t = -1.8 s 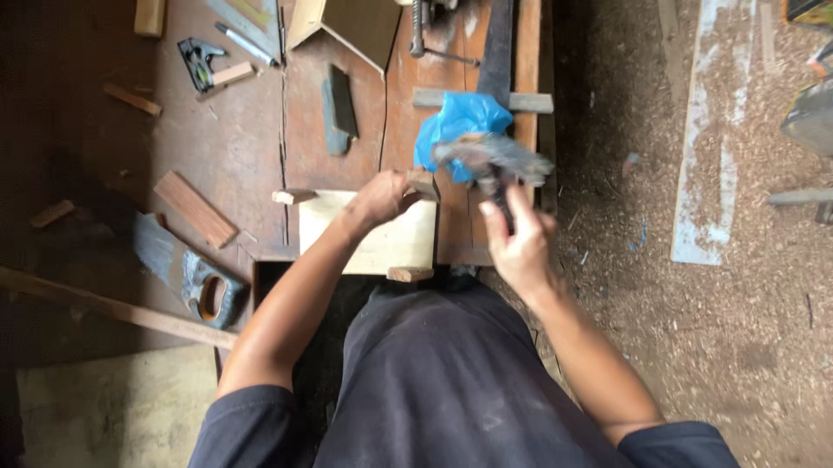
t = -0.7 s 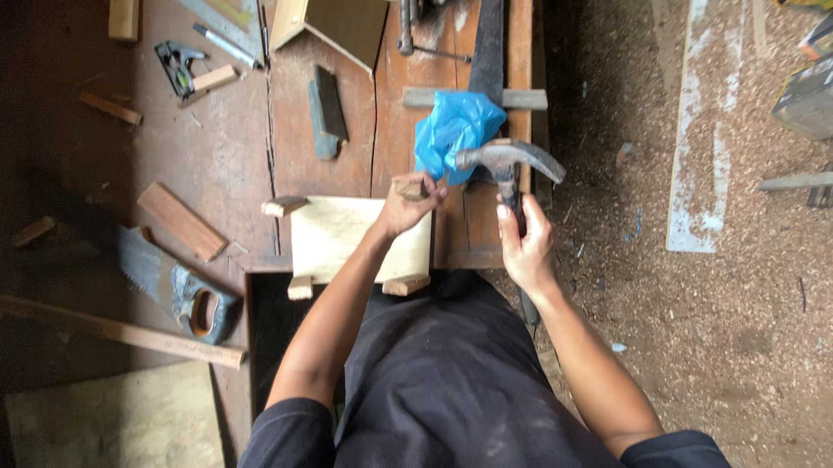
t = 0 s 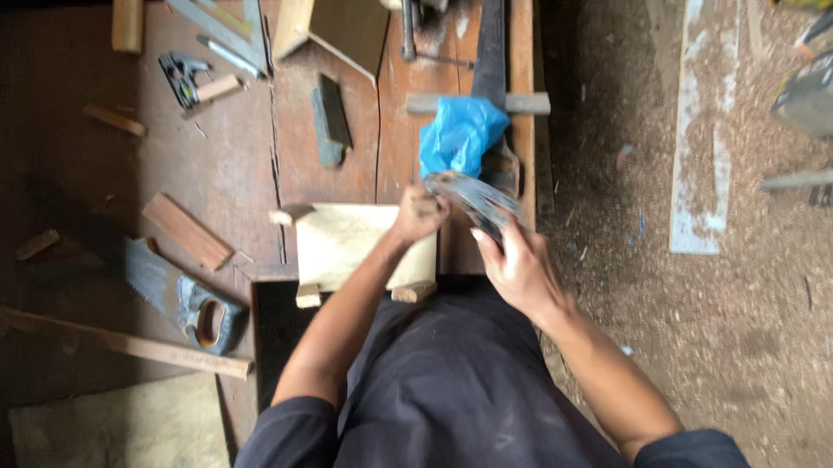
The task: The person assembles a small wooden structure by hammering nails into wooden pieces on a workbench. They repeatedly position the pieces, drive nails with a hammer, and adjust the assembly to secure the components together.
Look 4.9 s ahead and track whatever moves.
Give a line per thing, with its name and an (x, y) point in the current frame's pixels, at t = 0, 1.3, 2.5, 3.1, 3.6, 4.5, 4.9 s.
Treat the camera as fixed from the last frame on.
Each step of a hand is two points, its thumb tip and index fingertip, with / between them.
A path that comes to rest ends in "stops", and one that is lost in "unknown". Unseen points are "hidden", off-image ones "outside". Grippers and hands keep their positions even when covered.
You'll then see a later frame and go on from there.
claw hammer with black grip: (489, 224) (519, 227) (490, 211) (485, 200) stops
short brown wooden leg strip: (424, 204) (436, 188) (411, 178) (401, 173) (409, 171) (441, 178) (392, 152)
left hand: (439, 192)/(448, 177) (459, 190)/(457, 197) (447, 178)/(432, 185) (439, 183)/(431, 185) (445, 180)/(434, 190) (467, 195)/(457, 190) (420, 162)/(409, 160)
right hand: (482, 231)/(488, 208) (494, 224)/(498, 220) (484, 221)/(492, 224) (481, 211)/(485, 212) stops

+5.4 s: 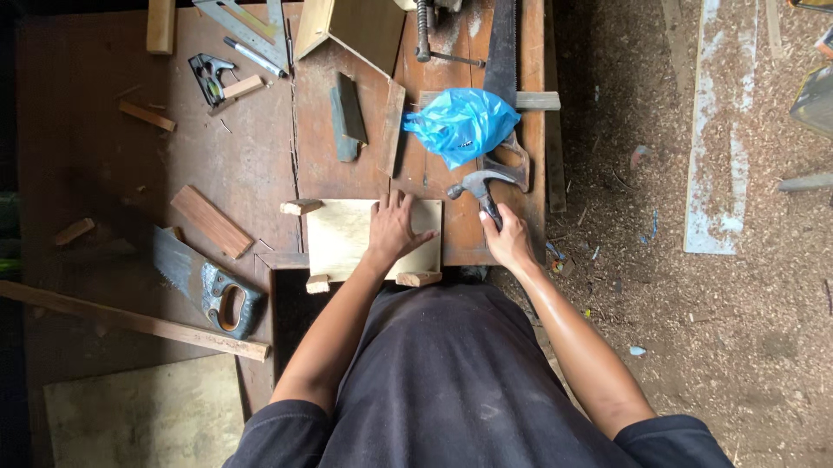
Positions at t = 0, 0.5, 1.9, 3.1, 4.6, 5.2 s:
claw hammer with black grip: (488, 205) (476, 213) (506, 197) (431, 265) (422, 313) (413, 307)
pale plywood panel with legs: (374, 239) (370, 235) (374, 245) (307, 221) stops
left hand: (432, 235)/(409, 200) (439, 238)/(407, 189) (446, 241)/(413, 219) (354, 236)/(323, 197) (351, 259)/(335, 209) (348, 257)/(333, 208)
right hand: (483, 213)/(490, 219) (477, 223)/(481, 218) (500, 206)/(500, 214) (425, 267)/(440, 267) (405, 304)/(411, 299) (400, 305)/(409, 294)

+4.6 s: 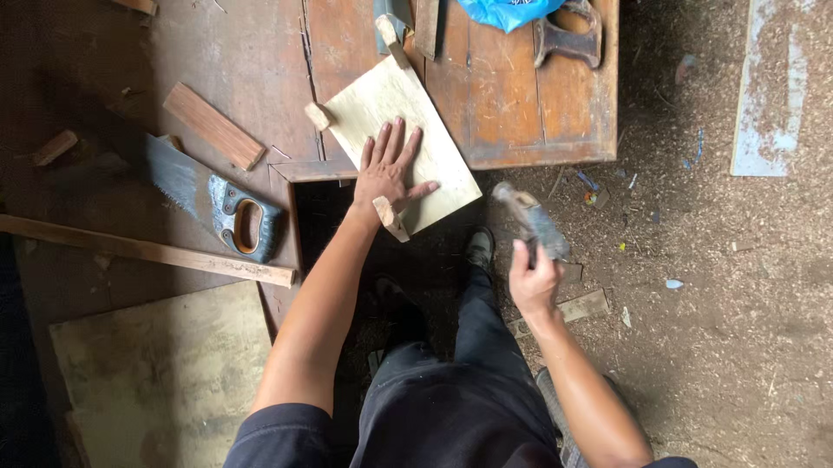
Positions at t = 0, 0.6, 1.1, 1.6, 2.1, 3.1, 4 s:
claw hammer with black grip: (535, 247) (525, 241) (525, 219) (528, 210) (532, 208) (399, 140) (410, 115)
pale plywood panel with legs: (401, 147) (400, 143) (394, 144) (386, 161) (377, 173) (282, 150) (305, 142)
left hand: (441, 188)/(418, 126) (437, 185)/(416, 125) (438, 188)/(417, 128) (356, 237)/(364, 248) (430, 217)/(429, 189) (335, 178)/(334, 150) (347, 155)/(339, 128)
right hand: (514, 238)/(518, 232) (509, 239)/(518, 227) (516, 221)/(525, 217) (515, 206)/(518, 209) (519, 212)/(528, 213) (376, 155)/(378, 155) (385, 128)/(387, 133)

